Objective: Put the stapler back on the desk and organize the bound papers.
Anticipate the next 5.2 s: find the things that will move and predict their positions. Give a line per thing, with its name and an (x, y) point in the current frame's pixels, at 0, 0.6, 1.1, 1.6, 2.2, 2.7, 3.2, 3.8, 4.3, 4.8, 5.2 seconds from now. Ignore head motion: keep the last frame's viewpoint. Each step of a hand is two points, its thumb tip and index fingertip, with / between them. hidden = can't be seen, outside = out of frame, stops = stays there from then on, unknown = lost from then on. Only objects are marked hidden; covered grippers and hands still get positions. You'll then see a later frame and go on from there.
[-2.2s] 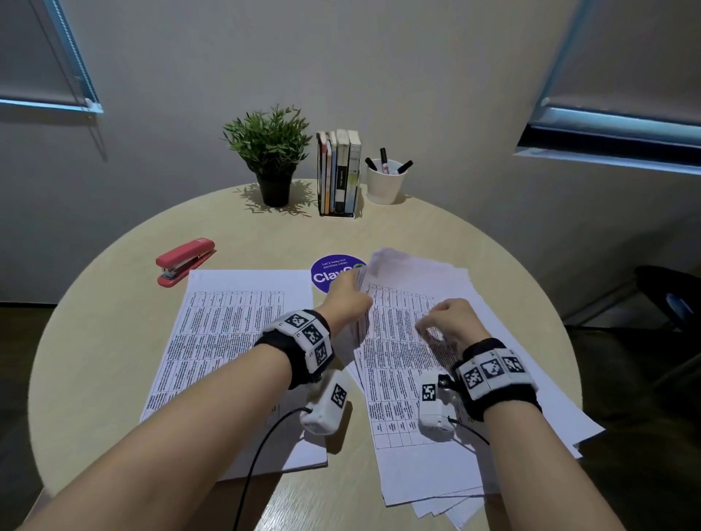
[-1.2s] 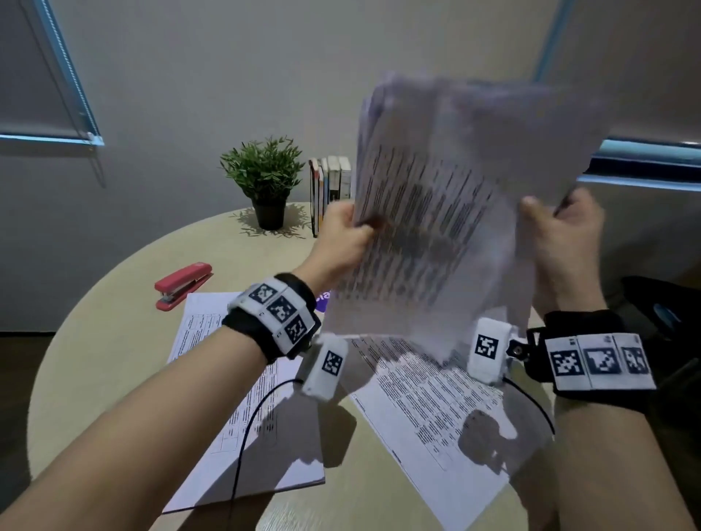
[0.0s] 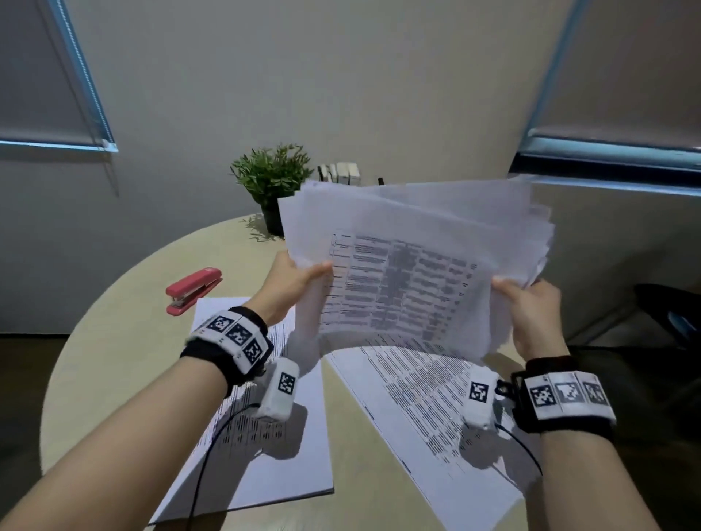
loose bunch of printed papers: (411, 274) (427, 283) (430, 286) (430, 290) (434, 292) (436, 295) (425, 302) (431, 301) (439, 301) (430, 304) (428, 299)
left hand: (330, 263)/(328, 250) (352, 261)/(349, 249) (355, 252)/(349, 239) (356, 254)/(353, 242) (355, 245)/(352, 233) (359, 250)/(357, 236) (364, 269)/(364, 253) (366, 272)/(362, 251) (366, 271)/(363, 254) (358, 263)/(358, 253) (359, 262)/(357, 249)
right hand: (492, 281)/(493, 276) (520, 285)/(525, 279) (526, 287)/(532, 270) (518, 292)/(526, 277) (532, 291)/(542, 268) (526, 298)/(536, 280) (505, 270)/(531, 198) (396, 247)/(387, 225) (362, 263)/(339, 222) (538, 295)/(587, 267) (509, 298)/(516, 278)

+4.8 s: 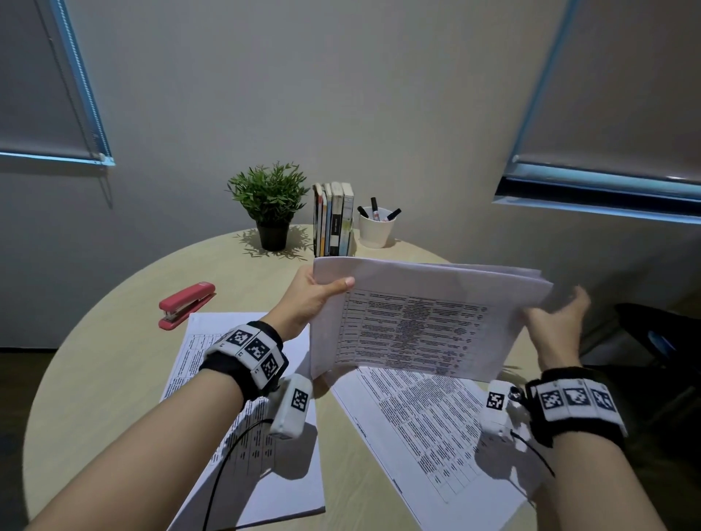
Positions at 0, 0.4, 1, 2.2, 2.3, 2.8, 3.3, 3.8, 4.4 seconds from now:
loose bunch of printed papers: (422, 321) (421, 316) (420, 317) (430, 243) (418, 252) (391, 270) (348, 286) (229, 407) (235, 423)
left hand: (353, 281)/(353, 270) (353, 280)/(352, 267) (359, 278)/(354, 262) (359, 227)/(326, 197) (364, 246)/(358, 229) (358, 260)/(356, 244) (303, 244)/(313, 242) (181, 368)/(186, 367) (278, 331)/(262, 305)
right hand: (524, 313)/(569, 288) (496, 316)/(503, 297) (509, 314)/(512, 287) (479, 246)/(479, 239) (461, 259)/(463, 252) (431, 282)/(428, 274) (405, 285)/(396, 279) (302, 367)/(307, 365) (408, 368)/(424, 351)

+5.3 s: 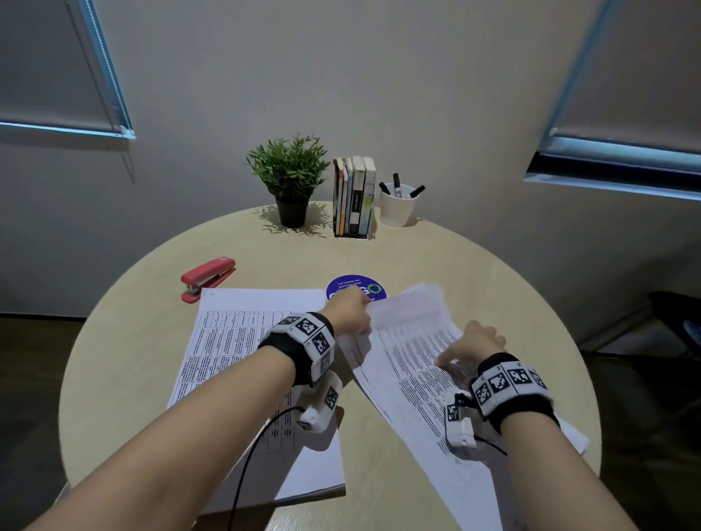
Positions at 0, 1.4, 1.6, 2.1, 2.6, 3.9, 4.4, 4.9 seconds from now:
thin set of printed sheets: (438, 389) (415, 252) (305, 277) (191, 416) (194, 423) hidden hidden hidden
left hand: (363, 331)/(362, 325) (379, 255)/(382, 242) (315, 256)/(311, 242) (210, 366)/(192, 352) (222, 356)/(202, 349) (298, 219)/(293, 207) (307, 230)/(304, 209) (288, 255)/(290, 249)
right hand: (435, 364)/(467, 338) (468, 266)/(467, 251) (407, 262)/(405, 255) (319, 358)/(333, 352) (319, 364)/(328, 353) (384, 247)/(391, 227) (387, 253)/(394, 233) (383, 308)/(379, 306)

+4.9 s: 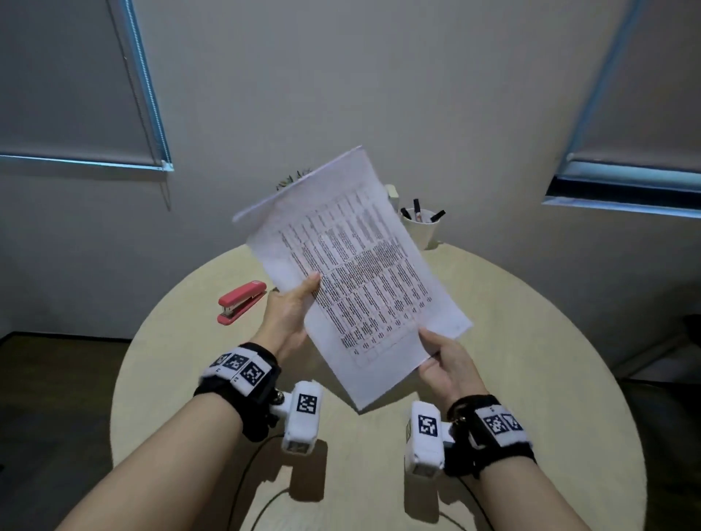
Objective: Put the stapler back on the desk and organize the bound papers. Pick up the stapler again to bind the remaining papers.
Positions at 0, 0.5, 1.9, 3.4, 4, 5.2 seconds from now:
red stapler: (242, 301) (242, 301) (242, 301) (242, 301) (286, 301) (393, 374)
thick stack of printed papers: (353, 279) (372, 299) (357, 451) (394, 483) stops
left hand: (322, 280)/(323, 274) (305, 275)/(300, 264) (342, 364)/(342, 352) (308, 314)/(296, 289) (270, 300)/(268, 299) (338, 376)/(343, 344)
right hand: (412, 331)/(408, 328) (456, 293)/(459, 282) (441, 322)/(453, 296) (355, 420)/(363, 386) (353, 422)/(360, 380) (400, 338)/(391, 353)

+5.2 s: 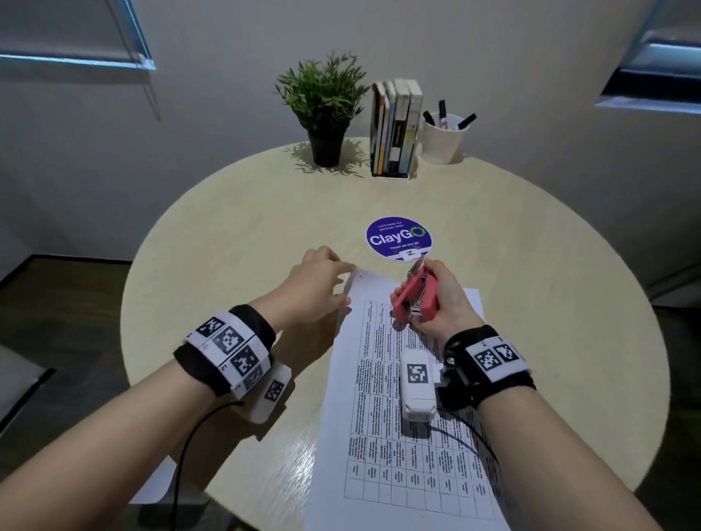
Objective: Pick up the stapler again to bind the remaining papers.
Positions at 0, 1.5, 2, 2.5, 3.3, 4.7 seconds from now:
red stapler: (416, 294) (409, 296) (442, 241) (389, 239) (383, 250) (376, 269)
left hand: (351, 297)/(356, 264) (355, 281)/(365, 266) (358, 292)/(351, 296) (372, 286)/(359, 262) (367, 306)/(344, 247) (388, 294)/(371, 301)
right hand: (419, 258)/(408, 275) (408, 262)/(395, 278) (459, 201)/(443, 218) (403, 190)/(389, 218) (398, 200)/(387, 225) (397, 205)/(387, 232)

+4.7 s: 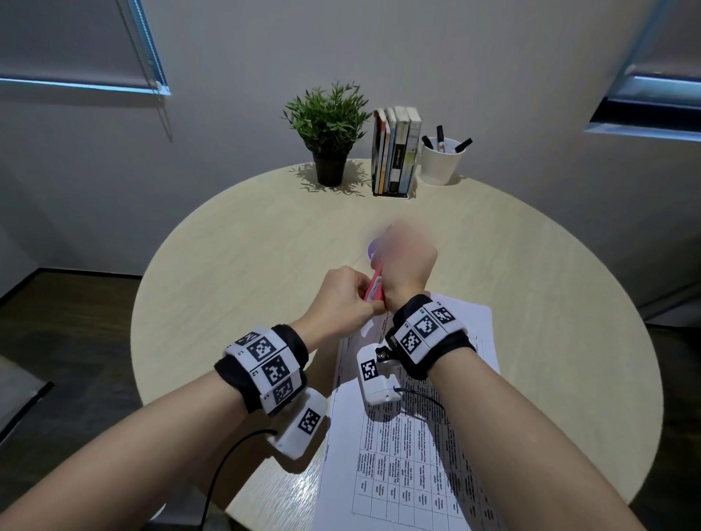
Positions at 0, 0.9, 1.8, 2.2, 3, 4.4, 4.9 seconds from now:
red stapler: (377, 282) (421, 295) (417, 302) (416, 301) (374, 268) (435, 234) (456, 271)
thick stack of printed papers: (410, 414) (258, 348) stops
small set of printed sheets: hidden (396, 409) (396, 409) (396, 409) (397, 405) (376, 385) (265, 259)
left hand: (388, 308)/(372, 313) (207, 279)/(205, 283) (349, 303)/(367, 290) (366, 310)/(358, 306) (365, 311)/(359, 282) (339, 311)/(354, 307) (194, 223)/(215, 220)
right hand: (397, 224)/(388, 249) (457, 262)/(427, 280) (449, 266)/(422, 283) (449, 266)/(423, 283) (391, 218)/(379, 246) (469, 198)/(447, 210) (496, 240)/(465, 249)

